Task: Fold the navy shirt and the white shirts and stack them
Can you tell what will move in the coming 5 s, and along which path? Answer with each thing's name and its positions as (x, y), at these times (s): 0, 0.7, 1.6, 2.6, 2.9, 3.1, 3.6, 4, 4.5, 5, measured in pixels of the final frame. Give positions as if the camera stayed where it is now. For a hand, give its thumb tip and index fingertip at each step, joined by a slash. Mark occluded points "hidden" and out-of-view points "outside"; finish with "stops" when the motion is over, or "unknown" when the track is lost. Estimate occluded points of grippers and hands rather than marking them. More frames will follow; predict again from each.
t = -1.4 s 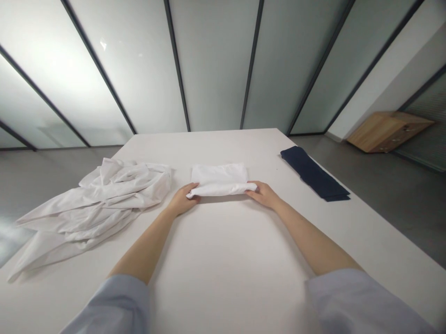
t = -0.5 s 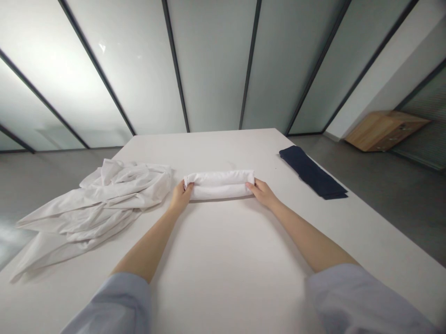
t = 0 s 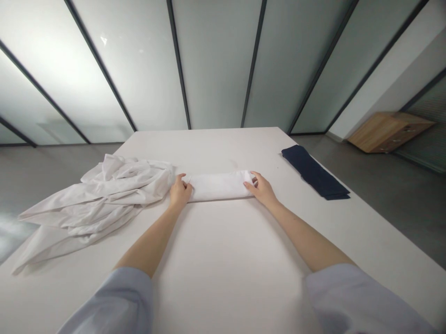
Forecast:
folded white shirt: (219, 186) (217, 191) (217, 193) (221, 191) (218, 187) (217, 185) (242, 181) (286, 177) (316, 155) (315, 165)
left hand: (188, 185)/(187, 175) (189, 185)/(188, 183) (186, 187)/(185, 183) (214, 193)/(211, 179) (204, 186)/(193, 172) (191, 181)/(183, 173) (190, 181)/(185, 174) stops
right hand: (245, 183)/(248, 172) (246, 185)/(244, 175) (246, 186)/(244, 175) (232, 189)/(235, 187) (223, 188)/(226, 178) (224, 190)/(229, 182) (250, 186)/(250, 180) (294, 175)/(300, 178) (325, 150)/(331, 156) (326, 162)/(331, 166)

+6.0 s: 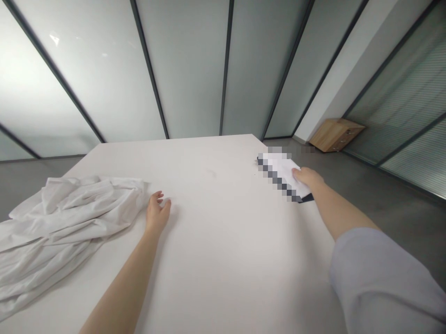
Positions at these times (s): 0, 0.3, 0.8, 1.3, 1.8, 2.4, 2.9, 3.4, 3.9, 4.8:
white button-up shirt: (77, 209) (77, 209) (77, 209) (77, 209) (77, 209) (77, 209) (76, 218) (79, 207) (205, 170) (213, 182)
left hand: (168, 200)/(162, 193) (168, 200)/(162, 192) (169, 200)/(165, 192) (174, 202)/(174, 200) (174, 203)/(175, 200) (177, 207)/(178, 202) (112, 205)/(108, 187) (69, 189)/(72, 185) (184, 165)/(192, 148) (190, 201)/(186, 197)

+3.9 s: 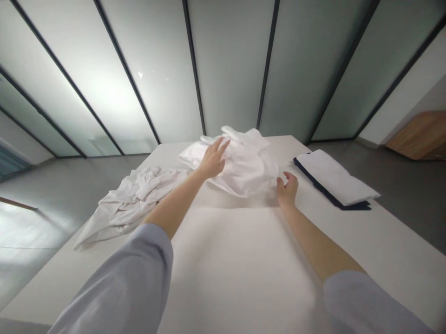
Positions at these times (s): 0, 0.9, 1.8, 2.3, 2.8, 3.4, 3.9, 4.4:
white button-up shirt: (237, 165) (244, 178) (239, 186) (239, 200) (238, 198) (240, 199) (242, 202) (235, 206)
left hand: (220, 159)/(227, 145) (222, 192)/(218, 189) (223, 193)/(215, 184) (226, 192)/(215, 192) (219, 191)/(212, 183) (227, 198)/(216, 184) (239, 210)/(240, 194) (181, 162)/(185, 159)
right hand: (278, 179)/(281, 172) (254, 194)/(257, 187) (265, 191)/(268, 185) (252, 205)/(251, 206) (260, 200)/(266, 196) (262, 192)/(265, 188) (265, 203)/(267, 206) (253, 186)/(249, 187)

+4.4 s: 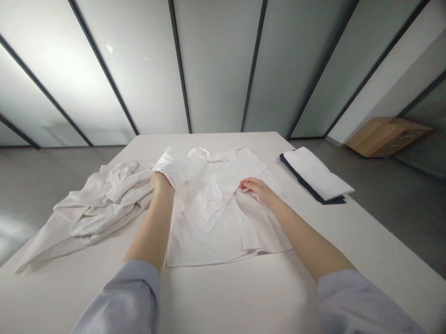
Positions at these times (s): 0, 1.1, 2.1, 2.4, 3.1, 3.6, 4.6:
white button-up shirt: (224, 204) (233, 204) (225, 215) (222, 223) (221, 224) (220, 221) (223, 213)
left hand: (165, 158)/(169, 154) (209, 191)/(204, 181) (205, 190)/(198, 180) (203, 197)/(192, 187) (206, 158)/(207, 155) (220, 190)/(210, 179) (199, 185)/(192, 179)
right hand: (243, 183)/(239, 184) (295, 159)/(297, 150) (247, 193)/(251, 182) (250, 201)/(256, 196) (233, 161)/(232, 158) (228, 192)/(233, 182) (239, 186)/(239, 179)

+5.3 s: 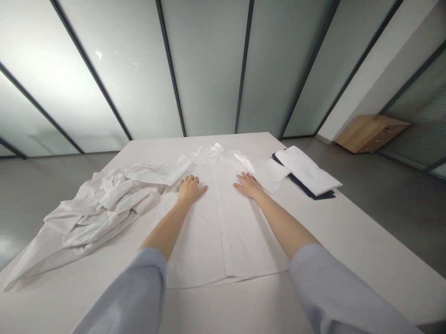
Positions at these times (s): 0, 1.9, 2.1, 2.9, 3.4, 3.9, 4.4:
white button-up shirt: (219, 208) (222, 208) (221, 207) (221, 207) (222, 216) stops
right hand: (234, 185)/(237, 176) (246, 185)/(242, 184) (246, 185)/(242, 185) (241, 194)/(242, 185) (253, 169)/(256, 169) (243, 163)/(246, 158) (234, 171)/(240, 164)

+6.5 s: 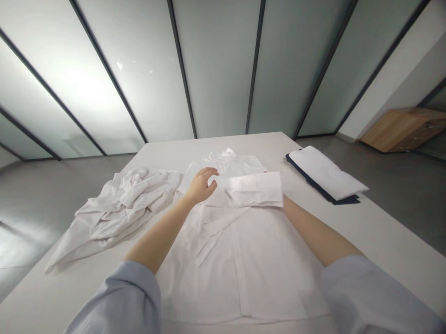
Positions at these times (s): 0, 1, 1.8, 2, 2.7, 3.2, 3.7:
left hand: (213, 183)/(219, 176) (203, 190)/(199, 184) (193, 175)/(192, 174) (189, 174)/(189, 175) (190, 173)/(189, 169) (201, 180)/(197, 174) (208, 190)/(200, 181)
right hand: (256, 179)/(255, 180) (294, 220)/(284, 212) (265, 197)/(264, 191) (266, 197)/(264, 191) (268, 198)/(264, 191) (265, 198)/(263, 189) (253, 189)/(254, 181)

